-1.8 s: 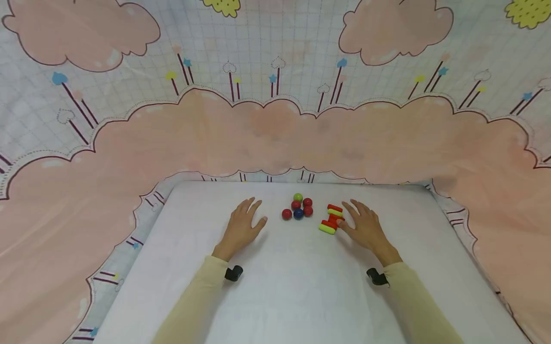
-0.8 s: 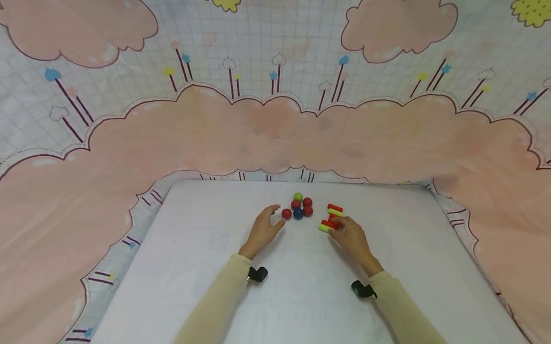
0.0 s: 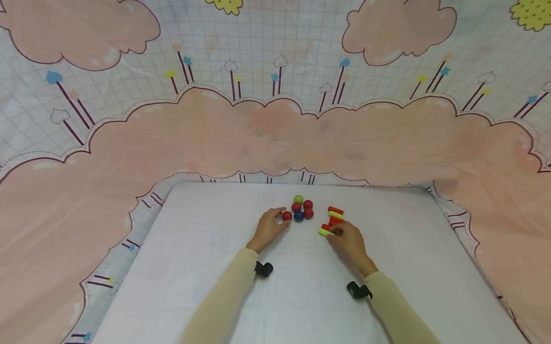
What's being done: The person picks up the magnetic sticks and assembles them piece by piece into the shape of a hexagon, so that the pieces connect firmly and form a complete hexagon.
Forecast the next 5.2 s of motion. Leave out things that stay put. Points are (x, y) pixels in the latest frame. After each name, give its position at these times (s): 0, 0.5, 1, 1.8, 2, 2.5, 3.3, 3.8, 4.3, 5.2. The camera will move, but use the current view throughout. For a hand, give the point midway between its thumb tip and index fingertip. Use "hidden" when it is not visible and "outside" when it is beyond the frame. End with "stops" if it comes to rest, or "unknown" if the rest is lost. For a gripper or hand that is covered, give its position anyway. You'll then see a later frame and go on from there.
red magnetic ball: (287, 216) (287, 218) (283, 218) (283, 223) (286, 226) (291, 232) (283, 241) (276, 240) (273, 240) (269, 241)
yellow magnetic stick: (326, 232) (326, 233) (326, 232) (319, 230) (317, 230) (311, 232) (298, 238) (289, 238) (287, 237) (283, 238)
left hand: (282, 216) (281, 218) (278, 217) (278, 223) (280, 226) (286, 232) (292, 238) (285, 238) (283, 238) (278, 239)
right hand: (323, 234) (322, 235) (322, 234) (314, 232) (312, 232) (307, 234) (295, 237) (304, 219) (306, 209) (304, 212)

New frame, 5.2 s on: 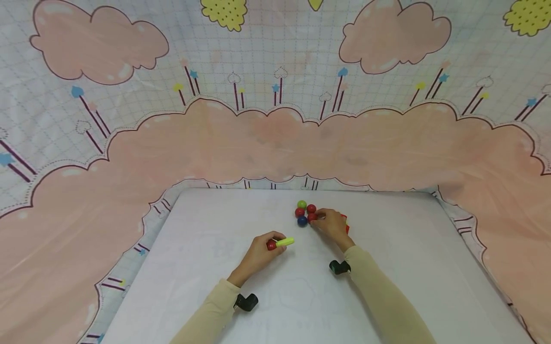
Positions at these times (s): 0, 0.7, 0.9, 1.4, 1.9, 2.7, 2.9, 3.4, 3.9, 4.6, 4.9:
yellow magnetic stick: (285, 242) (287, 240) (287, 241) (287, 241) (291, 240) (286, 250) (284, 250) (279, 250) stops
red magnetic ball: (313, 218) (314, 220) (314, 222) (309, 232) (306, 237) (298, 245) (294, 245) (288, 245) (288, 249) stops
left hand: (280, 243) (282, 242) (282, 241) (283, 241) (287, 242) (293, 245) (292, 247) (286, 247) stops
right hand: (307, 218) (309, 221) (309, 223) (304, 232) (302, 237) (296, 245) (299, 242) (320, 234) (331, 234) stops

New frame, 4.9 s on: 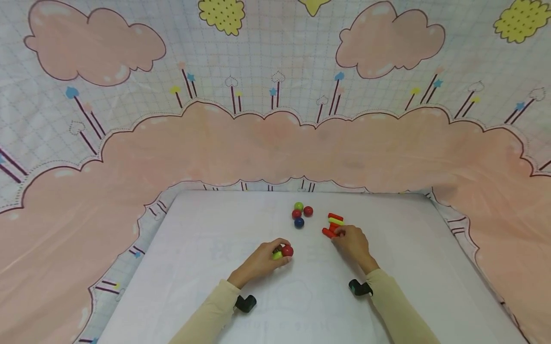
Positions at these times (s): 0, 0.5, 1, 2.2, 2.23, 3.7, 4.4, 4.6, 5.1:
red magnetic ball: (288, 251) (287, 251) (288, 251) (290, 248) (290, 248) (276, 251) stops
red magnetic stick: (329, 233) (327, 234) (320, 235) (304, 241) (304, 241) (289, 247) stops
right hand: (328, 237) (326, 237) (320, 235) (303, 239) (302, 239) (297, 222) (294, 221) (294, 222) (298, 222)

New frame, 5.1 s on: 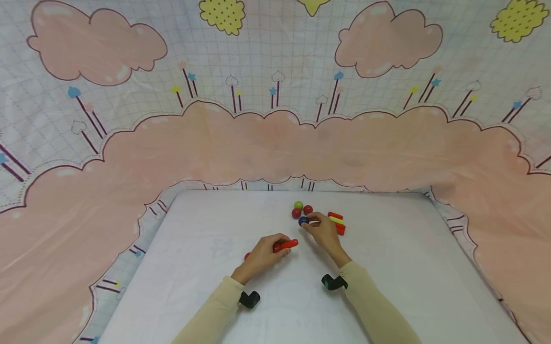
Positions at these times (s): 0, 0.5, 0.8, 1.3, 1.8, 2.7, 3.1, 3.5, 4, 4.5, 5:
red magnetic ball: (248, 256) (249, 256) (249, 257) (249, 257) (247, 260) (239, 264) stops
blue magnetic ball: (304, 222) (305, 226) (304, 230) (305, 236) (301, 241) (294, 245) stops
right hand: (298, 221) (300, 225) (300, 230) (300, 236) (296, 240) (307, 238) (322, 234) (330, 231) stops

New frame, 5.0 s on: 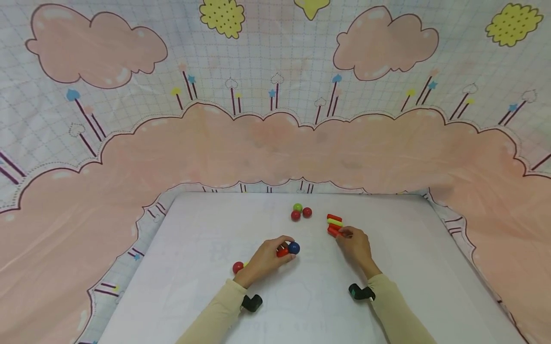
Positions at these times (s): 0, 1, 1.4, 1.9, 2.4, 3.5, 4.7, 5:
red magnetic ball: (238, 269) (237, 268) (238, 268) (237, 268) (238, 268) (226, 266) stops
blue magnetic ball: (294, 248) (294, 249) (294, 249) (293, 249) (294, 251) (285, 254) stops
red magnetic stick: (335, 233) (323, 234) (318, 238) (313, 242) (309, 246) (297, 252) stops
right hand: (333, 235) (322, 236) (317, 238) (311, 242) (306, 245) (297, 250) (304, 208) (303, 209)

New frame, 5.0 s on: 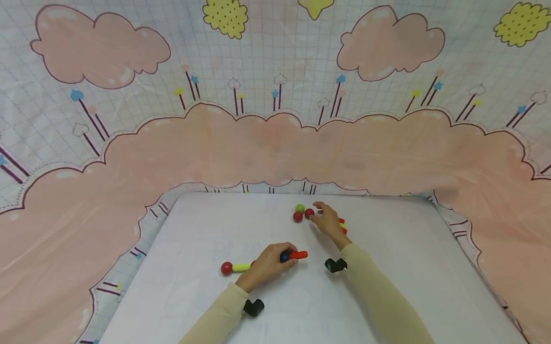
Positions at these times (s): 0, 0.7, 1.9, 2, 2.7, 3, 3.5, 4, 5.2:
red magnetic ball: (309, 213) (310, 213) (315, 214) (315, 216) (318, 229) (317, 236) (315, 245) (312, 249) (304, 250)
right hand: (305, 210) (303, 212) (310, 213) (311, 215) (313, 228) (313, 235) (310, 244) (306, 248) (301, 250)

